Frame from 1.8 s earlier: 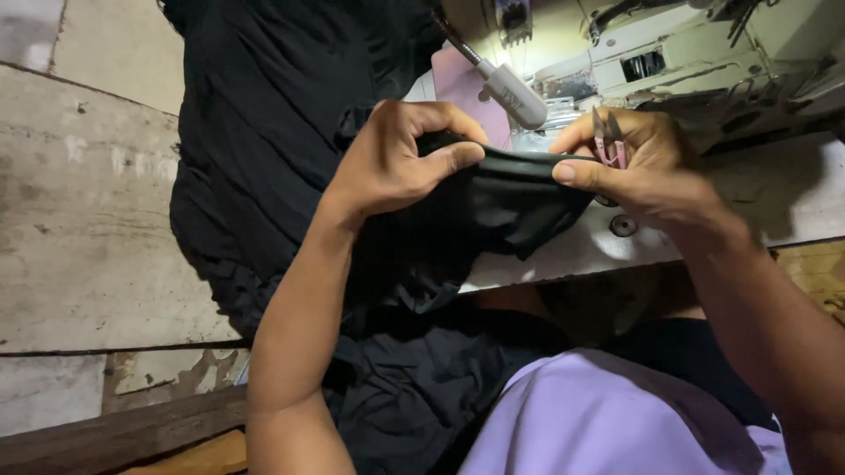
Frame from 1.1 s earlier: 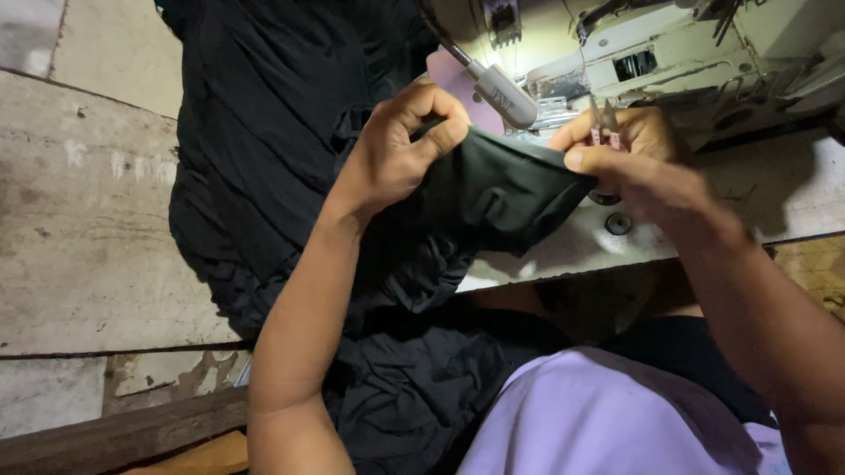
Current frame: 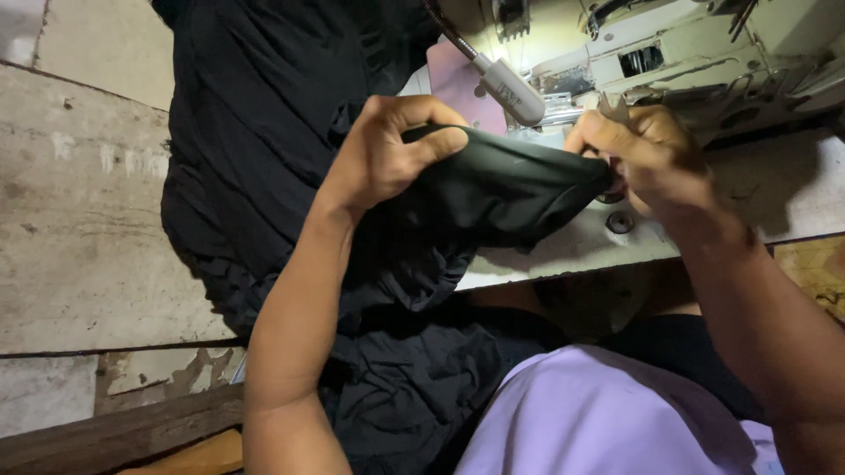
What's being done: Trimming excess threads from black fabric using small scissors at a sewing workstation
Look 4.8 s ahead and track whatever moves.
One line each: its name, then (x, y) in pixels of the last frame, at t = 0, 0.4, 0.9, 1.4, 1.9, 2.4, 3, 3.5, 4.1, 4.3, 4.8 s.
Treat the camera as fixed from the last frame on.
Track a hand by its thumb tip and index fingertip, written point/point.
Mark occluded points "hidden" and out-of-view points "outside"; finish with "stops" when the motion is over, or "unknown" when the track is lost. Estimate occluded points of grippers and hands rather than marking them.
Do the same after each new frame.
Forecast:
small pink-handled thread scissors: (615, 125) (607, 129) (596, 180) (599, 195) (605, 191) (604, 217) (614, 222) (601, 233) (594, 204) (586, 194) (579, 208)
left hand: (467, 136)/(467, 137) (439, 103)/(441, 111) (438, 84)/(446, 100) (448, 88)/(459, 90) (447, 92)/(454, 93) (490, 91)/(481, 89) (494, 80)/(481, 83) (498, 64)/(478, 72) (483, 57)/(480, 40) (484, 39)/(466, 37) (476, 95)/(477, 89)
right hand: (581, 124)/(573, 163) (569, 141)/(570, 152) (554, 198)/(563, 203) (558, 217)/(555, 196) (566, 212)/(566, 199) (566, 238)/(574, 236) (572, 249)/(584, 242) (556, 246)/(568, 249) (549, 213)/(560, 211) (542, 203)/(554, 201) (537, 216)/(546, 210)

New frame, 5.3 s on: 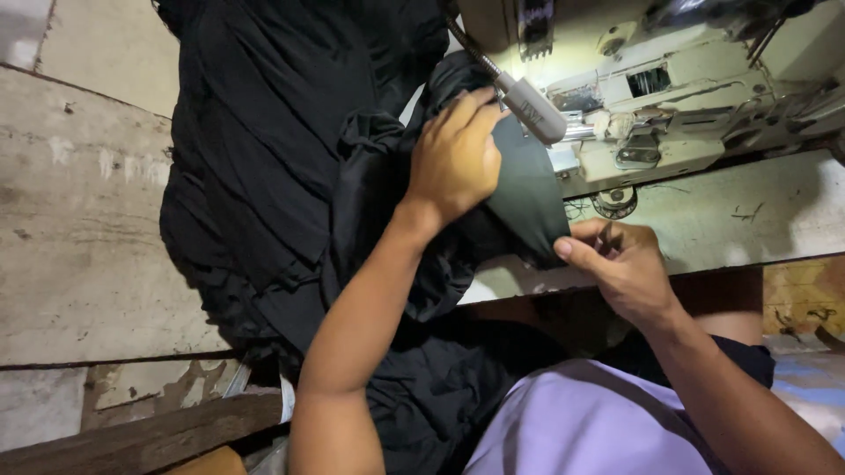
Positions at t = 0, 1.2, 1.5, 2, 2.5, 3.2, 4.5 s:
black fabric garment: (462, 237) (438, 221) (420, 209) (421, 238) (416, 240) (416, 240) (425, 242)
small pink-handled thread scissors: (606, 241) (597, 210) (609, 224) (607, 240) (596, 241) (542, 225) (545, 199)
left hand: (487, 136)/(505, 111) (412, 136)/(417, 146) (478, 264)/(476, 266) (527, 256)/(524, 254) (515, 217)/(522, 209) (511, 244)/(512, 234) (560, 277)/(549, 278)
right hand: (561, 243)/(560, 239) (553, 215)/(558, 201) (580, 224)/(570, 215) (580, 236)/(565, 232) (579, 244)/(569, 225) (538, 238)/(541, 220) (547, 209)/(553, 203)

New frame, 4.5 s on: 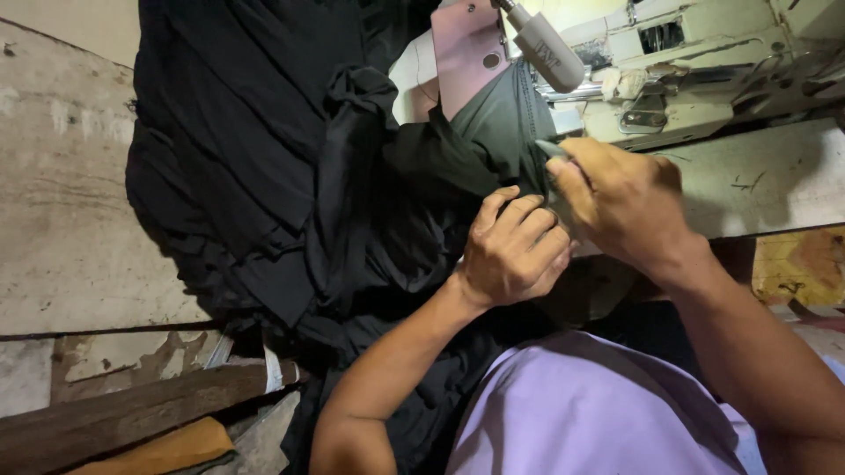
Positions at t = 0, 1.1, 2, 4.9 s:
black fabric garment: (425, 198) (460, 182) (481, 175) (451, 198)
small pink-handled thread scissors: (556, 154) (570, 168) (565, 151) hidden
left hand: (571, 237)/(558, 238) (448, 181)/(435, 138) (468, 164)/(452, 123) (506, 58)/(502, 42)
right hand: (558, 165)/(564, 159) (568, 179)/(560, 171) (563, 162)/(549, 159) unknown

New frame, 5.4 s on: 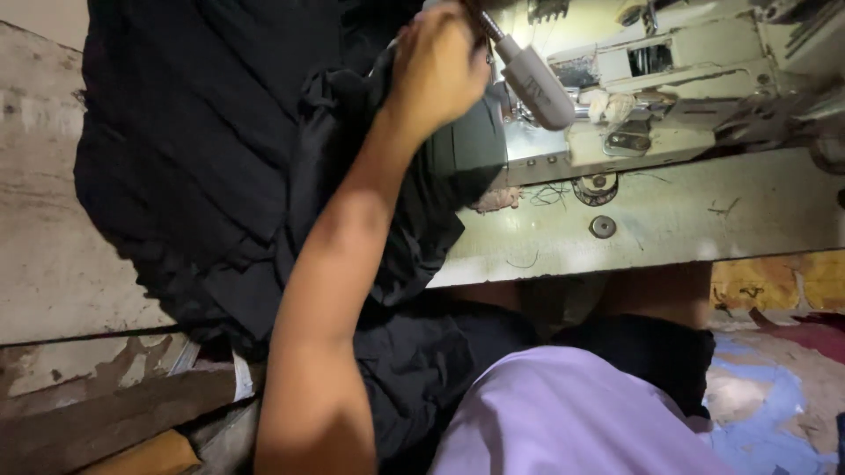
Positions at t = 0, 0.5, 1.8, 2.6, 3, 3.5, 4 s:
black fabric garment: (425, 205) (415, 233) (371, 208) (380, 198) (381, 199) (379, 198) (373, 193)
small pink-handled thread scissors: hidden hidden (599, 149) (585, 165) (579, 173) (577, 141) (594, 149)
left hand: (480, 44)/(473, 34) (430, 143)/(423, 152) (507, 156)/(508, 153) (506, 135)/(507, 141) (514, 142)/(513, 151) (516, 147)/(517, 156) (489, 133)/(492, 141)

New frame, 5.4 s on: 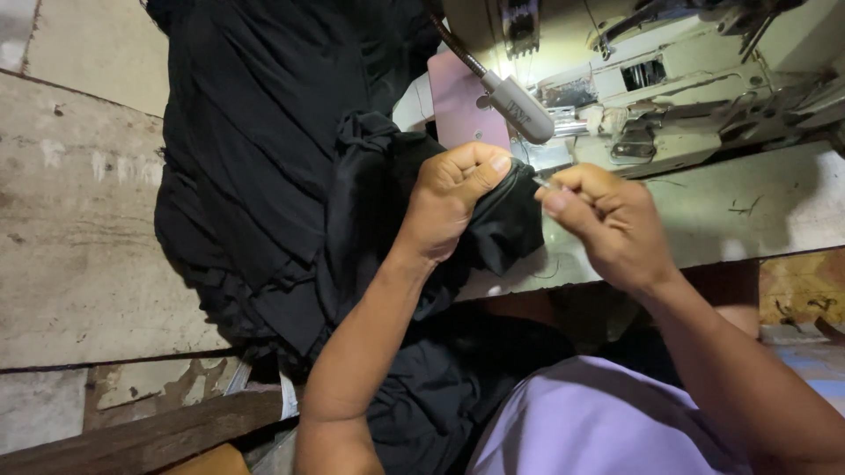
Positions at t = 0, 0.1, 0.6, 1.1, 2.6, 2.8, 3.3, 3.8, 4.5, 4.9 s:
black fabric garment: (393, 218) (394, 218) (392, 220) (391, 220) (450, 244) stops
small pink-handled thread scissors: (557, 193) (559, 199) (550, 188) (553, 191) (575, 148) (577, 149) (594, 151) (594, 155) (574, 162) (572, 162)
left hand: (507, 158)/(512, 166) (507, 160)/(513, 168) (507, 162)/(514, 172) (506, 160)/(512, 169) (508, 141)/(520, 147) (511, 135)/(524, 143) (511, 139)/(520, 149) (514, 139)/(524, 149) (517, 140)/(529, 150) (518, 143)/(531, 150)
right hand: (546, 190)/(544, 201) (539, 199)/(539, 209) (534, 186)/(530, 201) (534, 188)/(534, 202) (542, 148)/(548, 169) (546, 149)/(549, 158) (556, 129)/(561, 134) (553, 151)/(563, 140) (548, 160)/(559, 162) (547, 161)/(558, 162)

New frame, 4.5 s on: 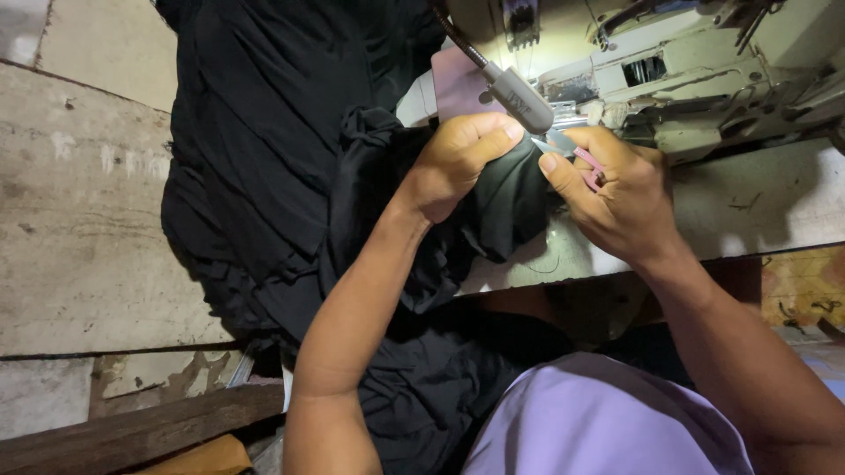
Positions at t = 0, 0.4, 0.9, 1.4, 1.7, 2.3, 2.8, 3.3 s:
black fabric garment: (452, 237) (451, 238) (451, 238) (451, 239) (453, 238) (449, 240) (446, 241) (359, 267)
small pink-handled thread scissors: (574, 153) (573, 153) (578, 150) (581, 147) (577, 150) (565, 160) (570, 165) (644, 220)
left hand: (519, 132)/(530, 142) (520, 134)/(532, 142) (520, 133)/(532, 140) (523, 134)/(534, 141) (524, 133)/(535, 141) (523, 135)/(534, 143) (502, 139)/(515, 143) (334, 135)/(349, 153)
right hand: (549, 151)/(560, 152) (548, 151)/(559, 153) (553, 150)/(561, 155) (554, 146)/(561, 149) (550, 148)/(562, 154) (541, 153)/(544, 171) (552, 166)/(561, 181) (612, 215)/(621, 210)

